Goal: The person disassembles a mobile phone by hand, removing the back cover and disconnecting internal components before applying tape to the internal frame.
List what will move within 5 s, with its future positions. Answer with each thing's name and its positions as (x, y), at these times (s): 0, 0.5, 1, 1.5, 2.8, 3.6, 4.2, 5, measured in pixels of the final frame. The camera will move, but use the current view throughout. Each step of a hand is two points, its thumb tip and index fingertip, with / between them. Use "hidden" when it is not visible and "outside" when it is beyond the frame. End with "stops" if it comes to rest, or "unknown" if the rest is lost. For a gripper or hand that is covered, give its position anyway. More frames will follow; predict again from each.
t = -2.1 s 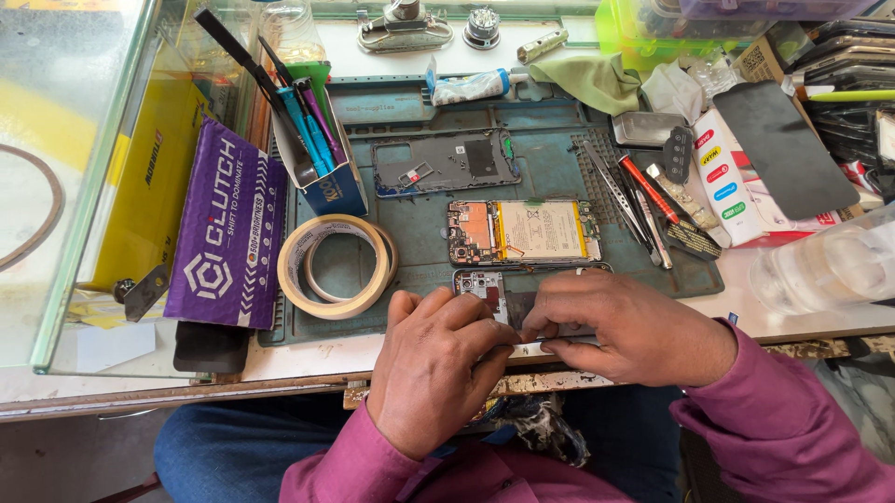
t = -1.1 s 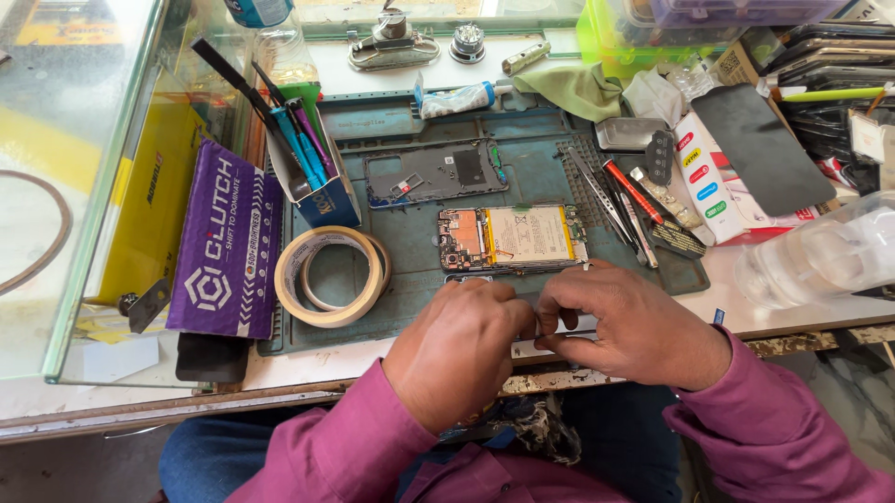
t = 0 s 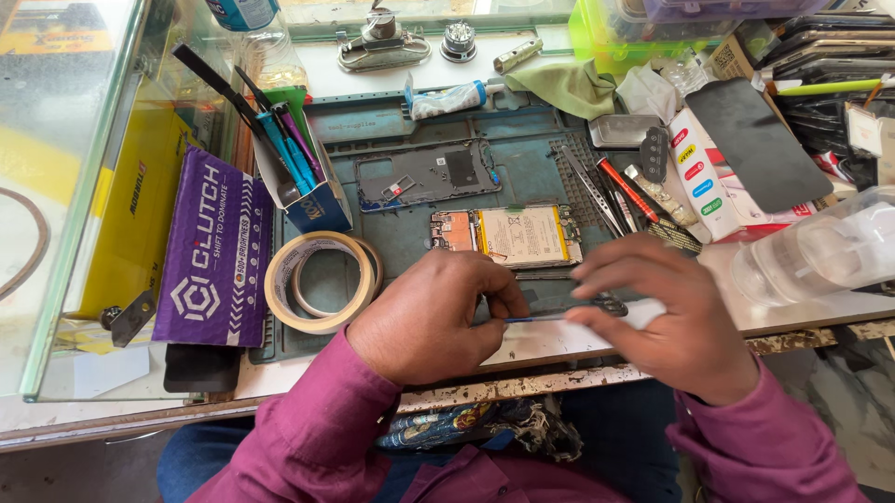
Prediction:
blue-edged phone inner frame: (543, 296) (540, 303) (536, 295) (548, 300) (516, 307) stops
thin adhesive strip: hidden (555, 339) (597, 369) hidden hidden hidden hidden hidden
left hand: (493, 325)/(512, 314) (496, 344)/(515, 334) (490, 321)/(516, 302) (503, 319)/(532, 290) (498, 349)/(515, 319) (495, 352)/(512, 328) stops
right hand: (570, 330)/(581, 303) (596, 343)/(613, 333) (581, 356)/(600, 349) (420, 405)/(422, 388) (534, 345)/(535, 335) (539, 349)/(539, 337) (536, 349)/(539, 339) (539, 357)/(535, 346)

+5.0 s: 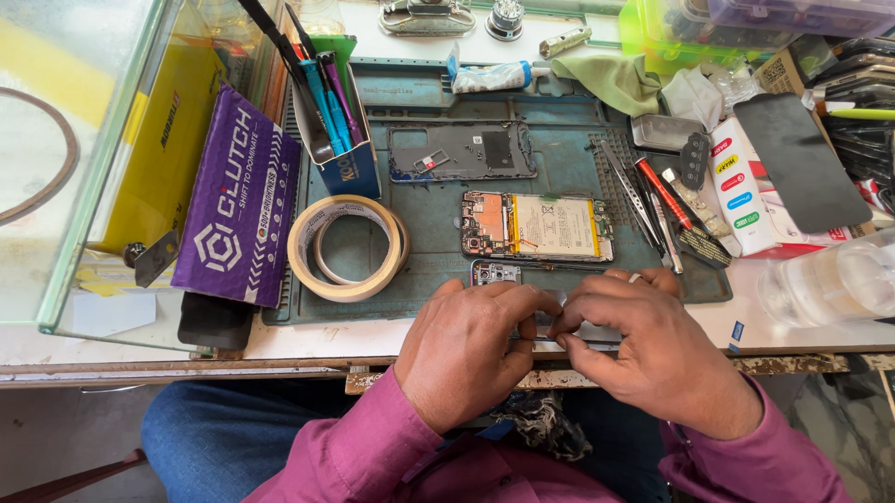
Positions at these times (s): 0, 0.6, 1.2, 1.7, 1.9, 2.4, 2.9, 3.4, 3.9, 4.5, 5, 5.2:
left hand: (525, 342)/(552, 314) (528, 344)/(549, 293) (520, 339)/(545, 300) (523, 339)/(551, 313) (525, 340)/(551, 314) (523, 336)/(539, 321) (514, 341)/(559, 310) (519, 352)/(555, 314) (514, 341)/(562, 283) (484, 324)/(504, 283) (511, 355)/(518, 334) (510, 348)/(509, 338)
right hand: (569, 348)/(566, 336) (557, 361)/(555, 339) (560, 349)/(558, 339) (561, 345)/(562, 334) (560, 347)/(559, 339) (559, 352)/(554, 343) (561, 354)/(558, 345) (559, 357)/(559, 345) (557, 357)/(556, 345) (557, 356)/(549, 340) stops

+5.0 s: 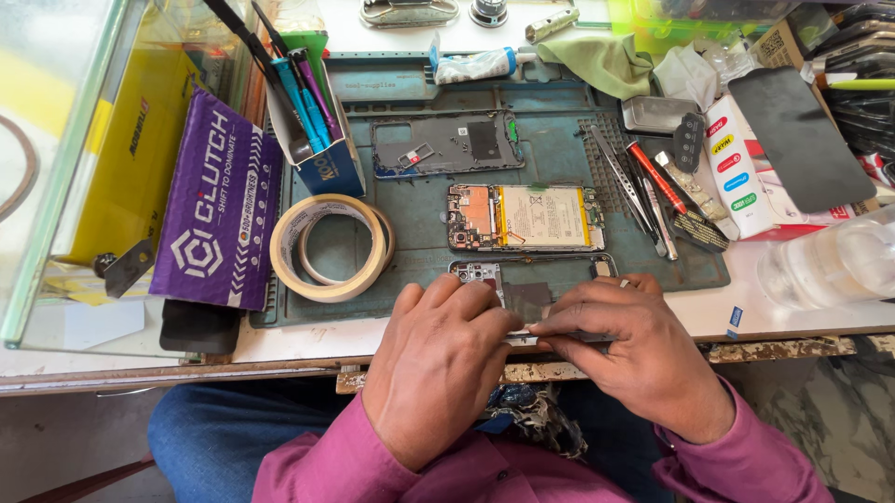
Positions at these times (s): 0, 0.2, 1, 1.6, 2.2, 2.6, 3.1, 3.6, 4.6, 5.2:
blue-edged phone inner frame: (531, 293) (533, 289) (539, 287) (536, 278) (529, 279) (533, 279) (530, 271) (540, 259) (536, 254) (533, 263)
left hand: (502, 352)/(509, 331) (502, 345)/(500, 334) (495, 360)/(501, 343) (495, 354)/(503, 333) (484, 363)/(496, 345) (488, 362)/(498, 346) (496, 354)/(512, 327) (499, 332)/(521, 306) (507, 314)/(518, 287) (518, 344)/(505, 326)
right hand: (554, 347)/(543, 332) (552, 348)/(542, 332) (568, 349)/(543, 332) (557, 350)/(546, 331) (560, 363)/(545, 337) (558, 363)/(550, 336) (561, 360)/(547, 330) (569, 334)/(566, 313) (556, 313)/(559, 299) (555, 307)/(562, 293)

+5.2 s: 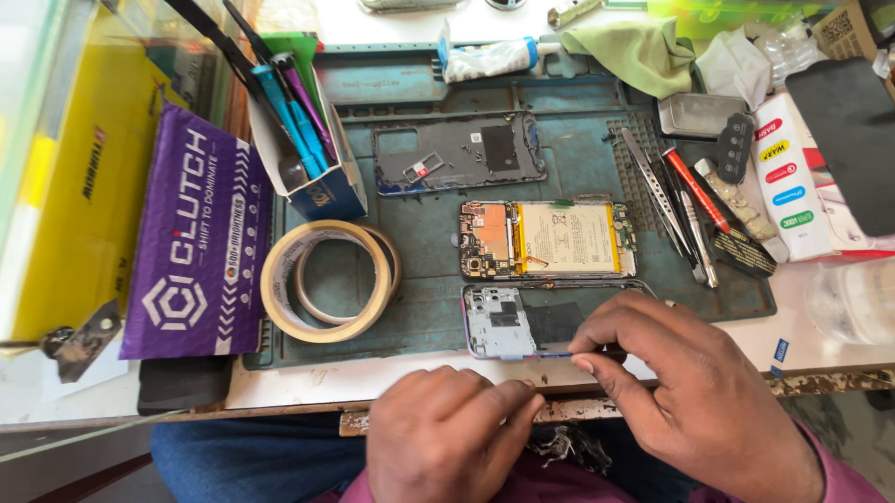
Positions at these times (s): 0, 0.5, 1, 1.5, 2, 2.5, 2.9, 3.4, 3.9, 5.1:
blue-edged phone inner frame: (557, 320) (568, 322) (564, 303) (555, 301) (561, 306) (566, 304) (560, 307) stops
opened phone with exposed battery: (547, 239) (555, 234) (550, 218) stops
tiny blue side button: hidden hidden hidden hidden hidden hidden hidden (502, 368) (543, 368) (553, 350)
left hand: (536, 405)/(522, 387) (466, 243)/(501, 193) (488, 255)/(511, 202) (528, 385)/(531, 364) (526, 402)/(521, 398) (529, 393)/(514, 378) (499, 363)/(483, 355) (501, 371)/(497, 368) (531, 361)/(522, 358) (532, 354)/(530, 351)
right hand: (580, 360)/(587, 345) (584, 366)/(588, 355) (582, 350)/(580, 333) (578, 343)/(580, 329) (576, 349)/(581, 331) (570, 358)/(575, 340) (570, 361)/(573, 341) (575, 362)/(582, 342) (562, 378)/(560, 361) (571, 363)/(576, 345)

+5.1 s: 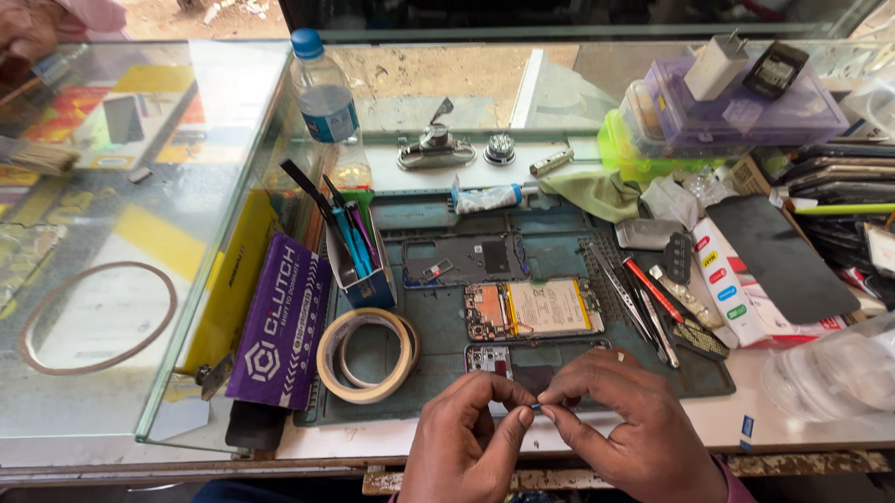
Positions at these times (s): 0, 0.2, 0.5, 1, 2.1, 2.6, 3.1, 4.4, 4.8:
left hand: (521, 412)/(520, 411) (524, 410)/(521, 409) (524, 417)/(520, 409) (527, 419)/(516, 412) (502, 430)/(497, 412) (509, 426)/(502, 412) (511, 424)/(503, 415) (510, 418)/(514, 407) (509, 420)/(509, 410)
right hand: (552, 417)/(553, 399) (553, 415)/(558, 402) (555, 416)/(558, 404) (554, 423)/(559, 408) (533, 414)/(528, 400) (530, 415)/(524, 402) (533, 418)/(524, 402) (539, 424)/(538, 403) (535, 423)/(535, 404)

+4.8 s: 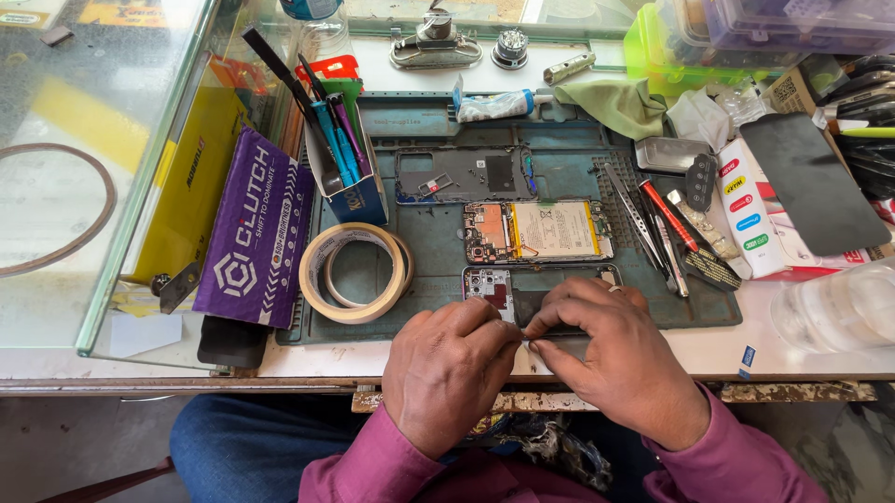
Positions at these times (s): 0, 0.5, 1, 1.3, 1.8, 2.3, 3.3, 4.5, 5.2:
right hand: (537, 352)/(538, 334) (532, 349)/(537, 332) (532, 351)/(535, 332) (535, 351)/(540, 331) (537, 351)/(538, 325) (561, 331)/(554, 316) (550, 329)/(562, 311) (556, 334)/(547, 315) (548, 340)/(541, 318)

